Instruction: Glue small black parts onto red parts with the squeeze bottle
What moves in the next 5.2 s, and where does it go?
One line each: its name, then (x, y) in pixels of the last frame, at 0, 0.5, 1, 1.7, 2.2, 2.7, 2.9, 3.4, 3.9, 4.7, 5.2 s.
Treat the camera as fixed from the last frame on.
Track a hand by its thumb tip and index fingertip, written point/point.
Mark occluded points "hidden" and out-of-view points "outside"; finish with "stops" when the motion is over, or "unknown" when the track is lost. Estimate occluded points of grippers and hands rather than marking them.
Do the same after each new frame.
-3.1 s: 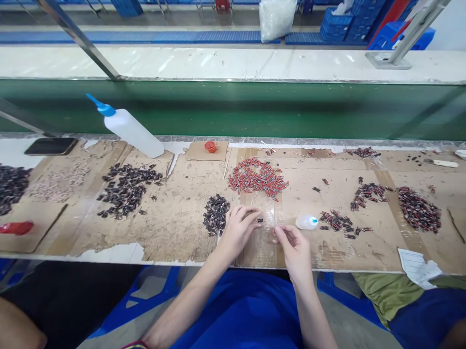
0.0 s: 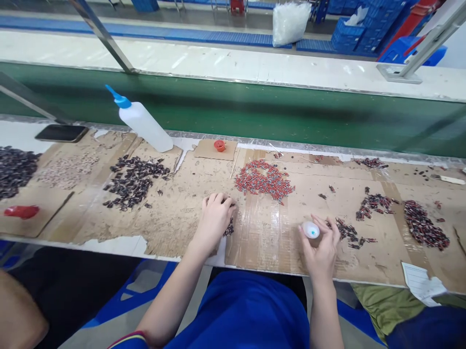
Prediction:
small squeeze bottle with blue tip: (311, 230) (314, 237) (300, 232) (297, 229) (296, 228) (319, 227) (315, 235) (303, 221) stops
small red part: hidden hidden hidden hidden hidden hidden hidden hidden (278, 248) (274, 231) (274, 235)
left hand: (233, 206)/(234, 206) (265, 227)/(269, 225) (265, 227)/(267, 218) (264, 226)/(267, 220) (264, 226)/(266, 220) (267, 223)/(269, 220) (272, 206)/(276, 208) (274, 205)/(277, 208) (275, 239)/(279, 247) (267, 230)/(273, 230) (269, 234)/(276, 234)
right hand: (300, 229)/(310, 223) (307, 236)/(307, 233) (295, 225)/(292, 230) (293, 223)/(289, 227) (290, 223)/(287, 227) (309, 227)/(325, 229) (301, 221)/(322, 220) (290, 217)/(323, 207) (281, 242)/(273, 239) (277, 232)/(274, 232) (275, 234)/(273, 234)

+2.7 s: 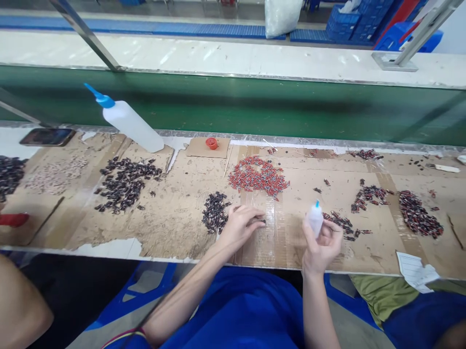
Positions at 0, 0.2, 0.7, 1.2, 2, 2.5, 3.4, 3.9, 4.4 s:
small squeeze bottle with blue tip: (315, 220) (310, 228) (299, 215) stops
small black part: (264, 221) (262, 222) (262, 222) (263, 223) (265, 226) (266, 230) (272, 232) (269, 233) hidden
small red part: hidden hidden hidden (273, 244) (269, 227) (269, 230) (273, 232) (271, 233) hidden
left hand: (262, 219)/(265, 215) (267, 202)/(271, 203) (270, 200)/(273, 203) (270, 235)/(275, 243) (263, 226)/(268, 226) (264, 230)/(270, 230) (268, 236)/(274, 233) (268, 236)/(274, 235) (235, 207)/(241, 199)
right hand: (304, 221)/(320, 222) (296, 215)/(317, 213) (284, 212)/(318, 201) (275, 237)/(268, 235) (272, 228)/(270, 227) (270, 230)/(268, 229) (274, 237)/(270, 232) (273, 240)/(270, 232) (305, 228)/(318, 218)

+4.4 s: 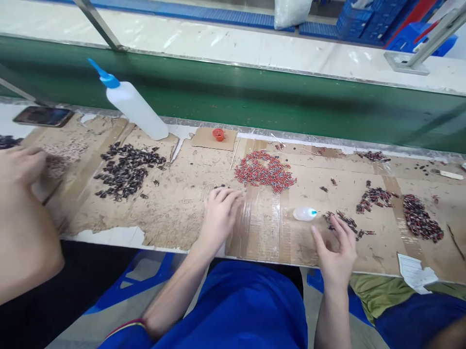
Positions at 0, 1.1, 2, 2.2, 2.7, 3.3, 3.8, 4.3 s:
small squeeze bottle with blue tip: (304, 213) (317, 227) (315, 230) (310, 227) (301, 222) (302, 222) (304, 224) (307, 218)
left hand: (242, 202)/(248, 194) (268, 222)/(271, 218) (268, 221)/(272, 218) (269, 223)/(273, 215) (268, 220)/(272, 218) (268, 220)/(271, 218) (267, 220)/(271, 219) (276, 190)/(277, 193)
right hand: (312, 227)/(325, 217) (317, 221)/(315, 223) (312, 223)/(307, 225) (307, 220)/(303, 226) (297, 216)/(294, 220) (298, 216)/(294, 222) (303, 216)/(301, 224) (297, 222)/(317, 215)

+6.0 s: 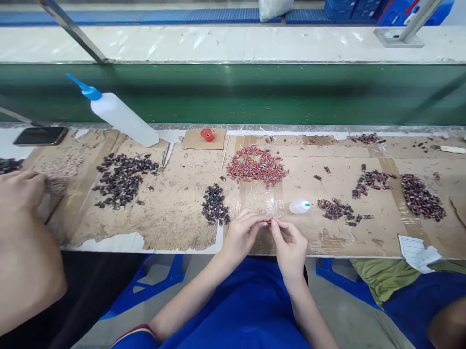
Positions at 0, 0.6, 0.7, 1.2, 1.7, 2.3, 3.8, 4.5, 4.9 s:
small squeeze bottle with blue tip: (300, 207) (300, 207) (300, 207) (300, 207) (300, 207) (313, 214) (287, 212) stops
left hand: (266, 222)/(272, 222) (267, 224)/(273, 222) (268, 224)/(273, 222) (270, 225)/(276, 224) (221, 180)/(231, 177) (257, 214)/(259, 212) (254, 212)/(259, 210) stops
right hand: (272, 223)/(268, 223) (274, 227)/(267, 220) (273, 228)/(267, 220) (275, 228)/(273, 220) (303, 214)/(319, 200) (307, 214)/(311, 210) (282, 206)/(283, 212) stops

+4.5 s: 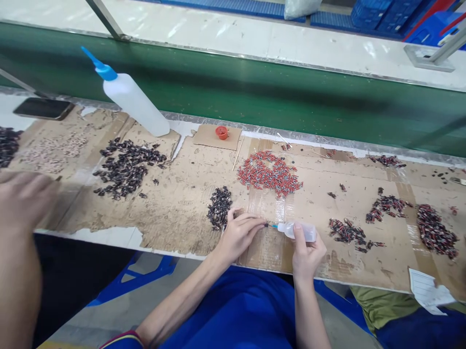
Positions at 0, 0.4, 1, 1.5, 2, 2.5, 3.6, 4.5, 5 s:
small squeeze bottle with blue tip: (299, 231) (297, 231) (310, 224) (310, 224) (310, 224) (310, 224) (310, 224) (310, 224) (317, 231)
small black part: (266, 224) (266, 224) (267, 227) (267, 227) (267, 227) (270, 223) (279, 236) hidden hidden
small red part: hidden hidden hidden (289, 243) (273, 240) (277, 228) (281, 235) hidden hidden
left hand: (263, 224)/(268, 224) (263, 224)/(267, 225) (276, 202)/(276, 203) (285, 220)/(288, 224) (268, 238)/(273, 236) (266, 225)/(269, 225) (275, 240)/(280, 237) (256, 222)/(265, 219) (237, 211)/(239, 217)
right hand: (295, 223)/(293, 226) (294, 223)/(292, 228) (300, 225)/(320, 221) (295, 248)/(291, 239) (274, 241)/(271, 236) (280, 233)/(276, 228) (280, 241)/(276, 235) (335, 247)/(343, 236) (303, 231)/(314, 227)

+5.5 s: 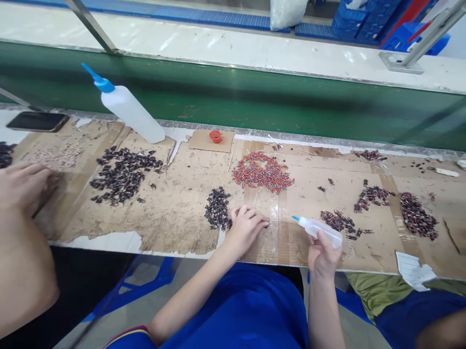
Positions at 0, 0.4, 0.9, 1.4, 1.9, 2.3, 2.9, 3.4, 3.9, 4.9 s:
small squeeze bottle with blue tip: (321, 231) (303, 234) (295, 231) (298, 230) (296, 230) (315, 218) (323, 230) (319, 227) stops
small red part: hidden hidden hidden hidden hidden hidden hidden hidden (275, 217) (271, 225)
left hand: (266, 222)/(267, 226) (262, 227)/(268, 224) (263, 225)/(266, 223) (263, 224)/(265, 223) (262, 225)/(264, 223) (266, 223)/(267, 221) (271, 187)/(272, 191) (271, 188)/(274, 192) (270, 214)/(273, 218) (264, 225)/(270, 224)
right hand: (318, 227)/(314, 225) (299, 226)/(297, 231) (290, 224)/(287, 228) (294, 223)/(290, 229) (292, 223)/(289, 228) (304, 221)/(319, 218) (309, 231)/(334, 225) (288, 230)/(293, 223) (276, 216)/(270, 216) (273, 226)/(271, 225)

